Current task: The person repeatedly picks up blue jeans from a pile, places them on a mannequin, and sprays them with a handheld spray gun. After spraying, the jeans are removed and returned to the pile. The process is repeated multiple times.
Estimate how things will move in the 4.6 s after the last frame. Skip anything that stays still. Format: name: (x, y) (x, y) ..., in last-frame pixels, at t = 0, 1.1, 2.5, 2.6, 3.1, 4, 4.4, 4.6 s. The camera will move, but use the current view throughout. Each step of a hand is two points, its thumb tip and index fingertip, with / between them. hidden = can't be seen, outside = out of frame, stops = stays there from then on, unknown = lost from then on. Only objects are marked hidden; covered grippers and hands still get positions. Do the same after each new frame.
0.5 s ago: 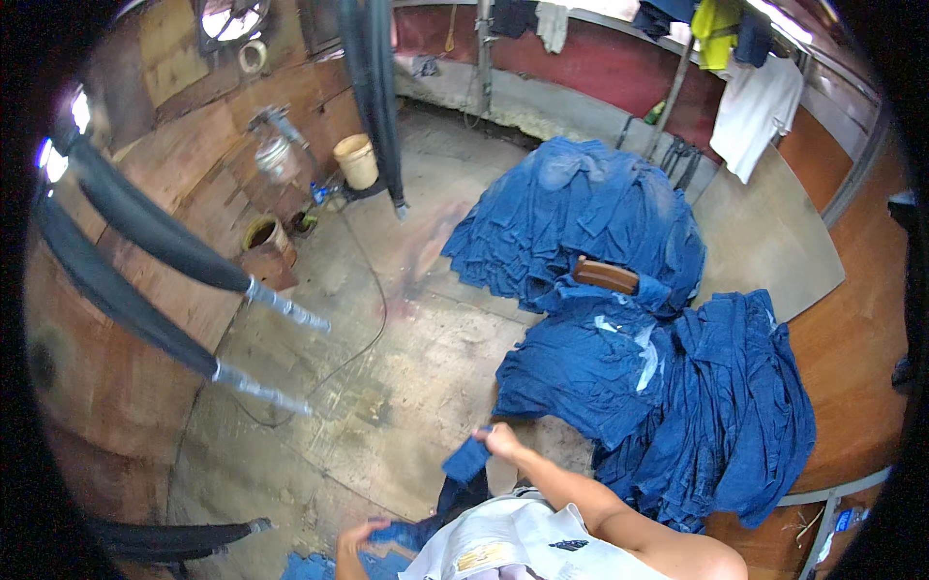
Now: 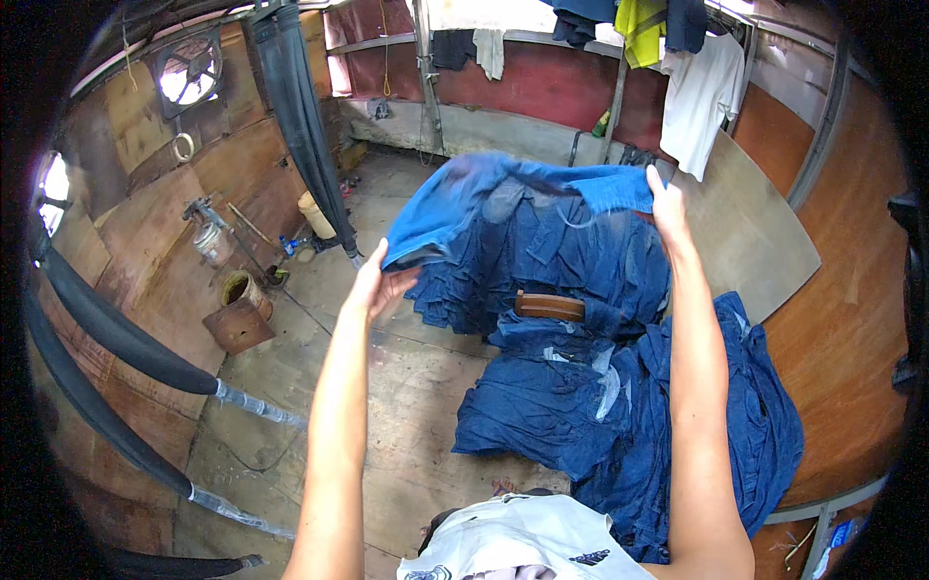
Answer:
blue jeans: (501, 186) (560, 224) hidden hidden hidden hidden hidden hidden
blue jeans: (537, 406) (537, 406) (538, 398) (510, 423) (404, 492) (280, 465) (230, 420) (208, 389)
left hand: (385, 253)/(401, 262) (423, 384)/(416, 373) (476, 454)/(472, 455) (476, 455)/(468, 457) (384, 499)/(387, 498) (236, 491)/(233, 477) (179, 402)/(174, 387) (157, 374)/(144, 353)
right hand: (649, 178)/(637, 194) (594, 341)/(607, 323) (533, 418)/(535, 404) (489, 463)/(491, 450) (426, 486)/(421, 459) (257, 420)/(264, 419) (214, 355)/(225, 358) (200, 329)/(211, 336)

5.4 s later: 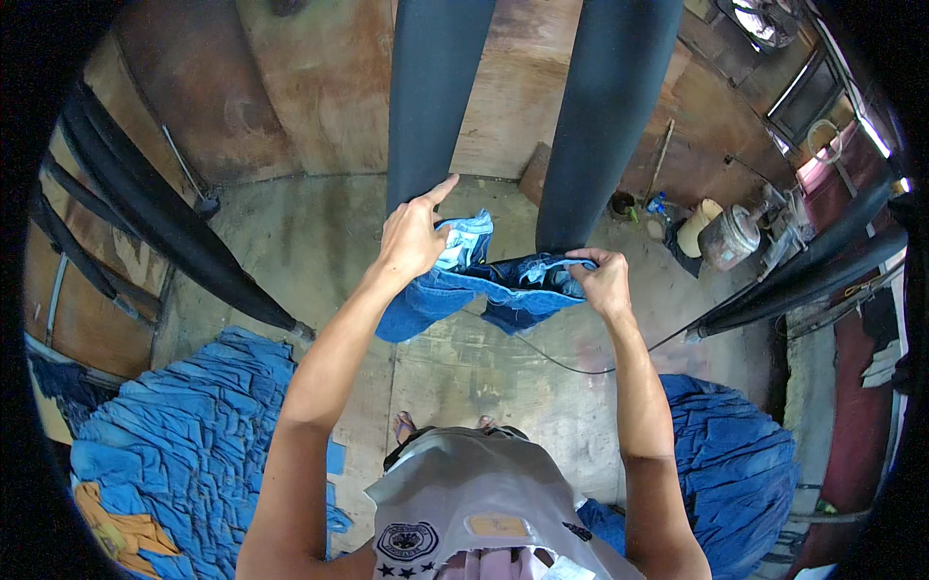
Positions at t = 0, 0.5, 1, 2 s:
blue jeans: (491, 287) (454, 322) (493, 295) (497, 393)
left hand: (446, 229)/(453, 177) (422, 254)/(439, 194) (470, 249)/(483, 223) (502, 354)/(502, 364)
right hand: (573, 264)/(572, 254) (560, 295)/(561, 288) (583, 296)/(577, 303) (549, 352)/(548, 357)

